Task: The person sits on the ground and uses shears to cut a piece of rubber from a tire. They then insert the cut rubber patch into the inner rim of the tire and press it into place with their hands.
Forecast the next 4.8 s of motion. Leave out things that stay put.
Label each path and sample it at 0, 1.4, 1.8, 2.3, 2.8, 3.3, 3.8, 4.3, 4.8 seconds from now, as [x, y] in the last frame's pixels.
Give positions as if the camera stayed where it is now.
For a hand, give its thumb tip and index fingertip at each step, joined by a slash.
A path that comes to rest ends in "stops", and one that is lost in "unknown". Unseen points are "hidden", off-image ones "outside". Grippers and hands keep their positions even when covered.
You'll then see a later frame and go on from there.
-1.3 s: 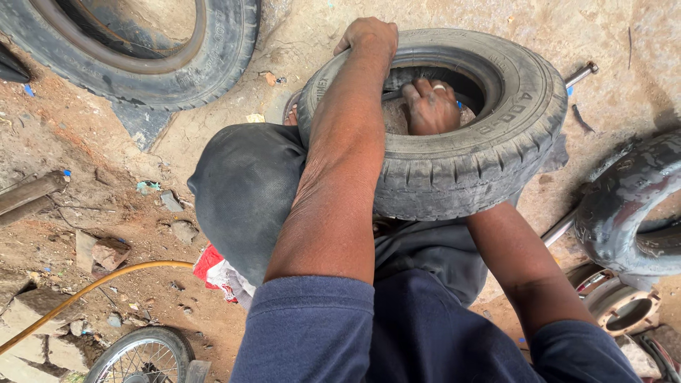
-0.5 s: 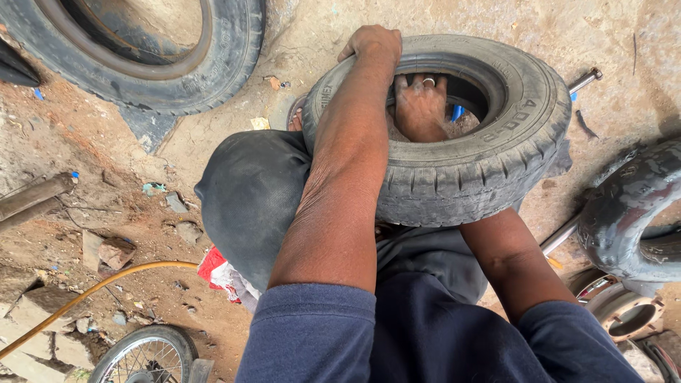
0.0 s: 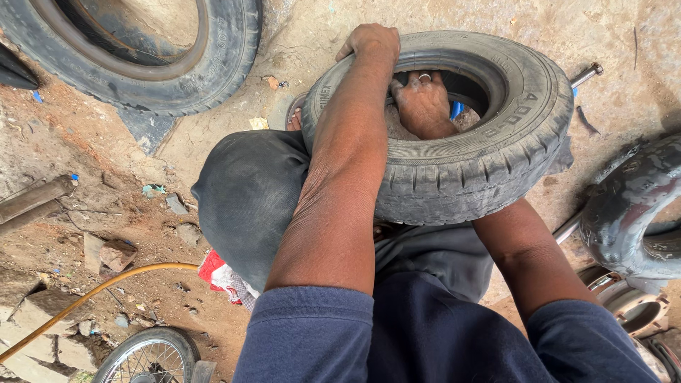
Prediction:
right hand: [410, 105]/[398, 89] [411, 104]/[404, 97] [408, 106]/[399, 93] [393, 92]/[402, 65] [400, 100]/[405, 66] [385, 114]/[393, 95] [396, 107]/[405, 83] [401, 87]/[438, 85] [413, 87]/[425, 94]

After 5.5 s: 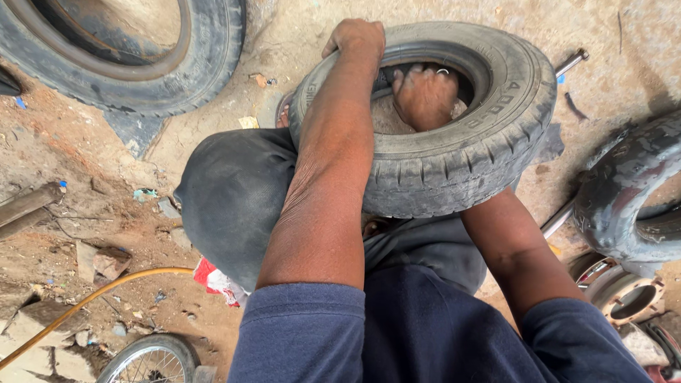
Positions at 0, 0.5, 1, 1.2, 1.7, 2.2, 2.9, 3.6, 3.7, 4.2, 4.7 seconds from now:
worn grey 4.00-8 tire: [426, 119] [428, 126] [432, 124] [433, 124] [429, 126] [434, 125] [432, 128] [419, 130] [421, 130] [410, 135] [410, 133]
ribbed rubber patch: [386, 78] hidden hidden hidden hidden hidden [402, 85] hidden hidden hidden hidden
left hand: [364, 83]/[366, 33] [364, 86]/[368, 33] [370, 66]/[371, 29] [370, 67]/[372, 30] [369, 69]/[372, 31] [370, 69]/[372, 30] [370, 92]/[371, 37] [401, 78]/[412, 80] [410, 80]/[441, 68] [406, 86]/[435, 65] [397, 79]/[408, 71]
right hand: [397, 79]/[417, 91] [383, 86]/[398, 92] [398, 81]/[415, 92] [394, 82]/[412, 94] [389, 85]/[400, 94] [398, 86]/[415, 90] [412, 100]/[422, 93] [415, 103]/[420, 101] [413, 105]/[417, 102] [408, 109]/[411, 107] [415, 103]/[422, 97]

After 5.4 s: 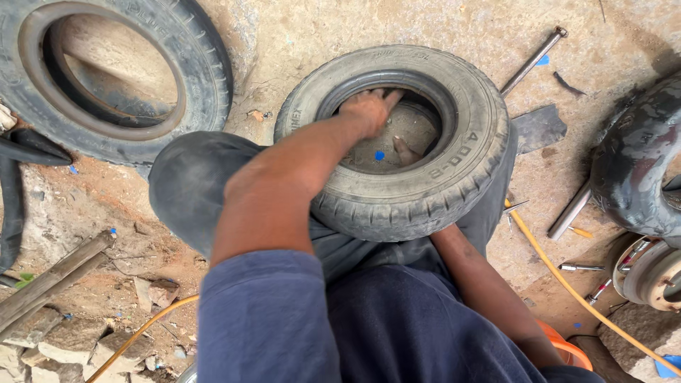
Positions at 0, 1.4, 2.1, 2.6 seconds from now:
left hand: [378, 117]/[400, 91] [388, 102]/[371, 86] [387, 101]/[372, 84] [377, 111]/[358, 94]
right hand: [388, 172]/[397, 144] [390, 108]/[396, 95] [387, 102]/[393, 81] [384, 111]/[382, 88]

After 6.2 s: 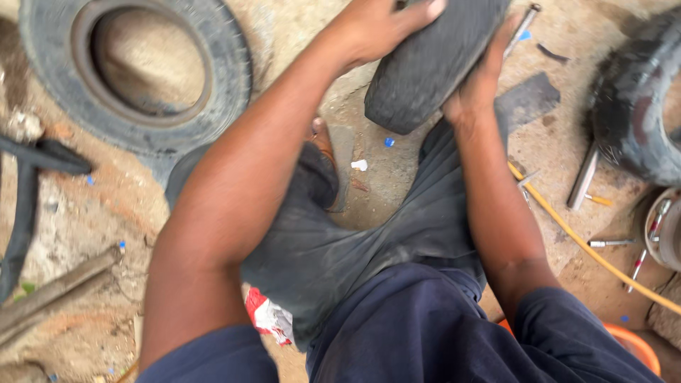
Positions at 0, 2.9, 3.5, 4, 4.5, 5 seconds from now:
worn grey 4.00-8 tire: [436, 55] [420, 71] [421, 64] [424, 62] [440, 62] [439, 59]
left hand: [442, 11]/outside outside outside outside [417, 84]/[392, 18] [412, 57]/[397, 30]
right hand: [508, 31]/[460, 5] [508, 28]/outside [498, 41]/outside [498, 37]/outside [517, 29]/outside [514, 30]/outside

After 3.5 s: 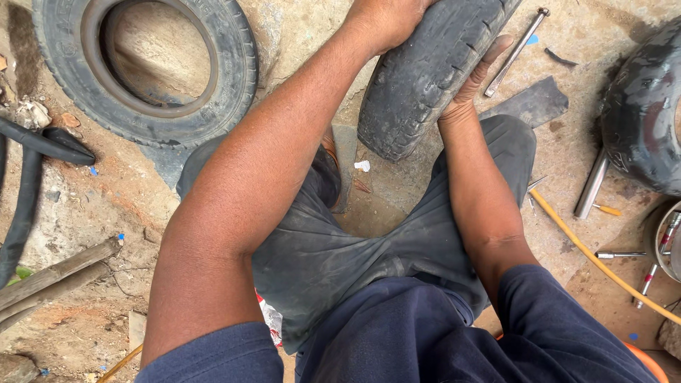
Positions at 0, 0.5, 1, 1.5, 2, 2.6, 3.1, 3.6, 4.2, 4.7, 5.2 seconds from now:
worn grey 4.00-8 tire: [434, 69] [437, 67] [453, 66] [452, 64] [431, 57] [436, 51] [423, 51] [397, 40] [403, 36] stops
left hand: outside outside [430, 85]/[408, 24] [427, 58]/[412, 36] [417, 69]/[385, 7] [402, 76]/[377, 9] [415, 36]/outside outside outside stops
right hand: [509, 47]/[476, 1] [509, 44]/[478, 3] [528, 37]/[491, 2] [526, 38]/outside [510, 36]/outside [481, 65]/[428, 18] [453, 61]/[385, 27] [359, 57]/[388, 20] [340, 33]/[346, 23] [358, 33]/[345, 26] [369, 32]/[344, 25]

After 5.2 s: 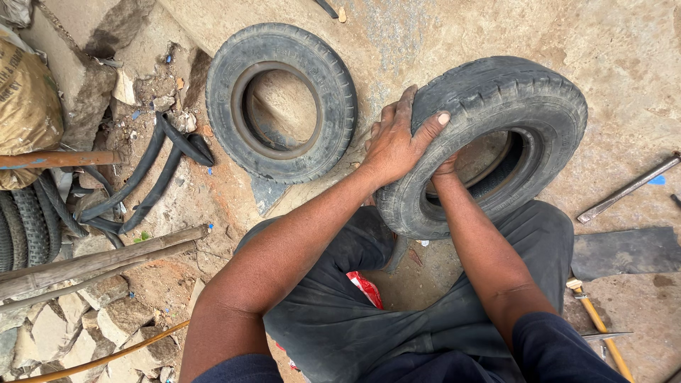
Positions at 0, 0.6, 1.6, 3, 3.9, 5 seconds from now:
worn grey 4.00-8 tire: [482, 147] [477, 149] [454, 147] [500, 216] [491, 203] [415, 181]
ribbed rubber patch: hidden hidden [556, 148] [310, 31] stops
left hand: [442, 121]/[410, 91] [437, 118]/[404, 88] [436, 109]/[402, 77] outside outside [270, 126]/[277, 128]
right hand: [456, 125]/[434, 111] [446, 127]/[463, 117] [554, 203]/[542, 196] [539, 250]/[597, 227] [512, 217]/[589, 206] [413, 193]/[495, 154]

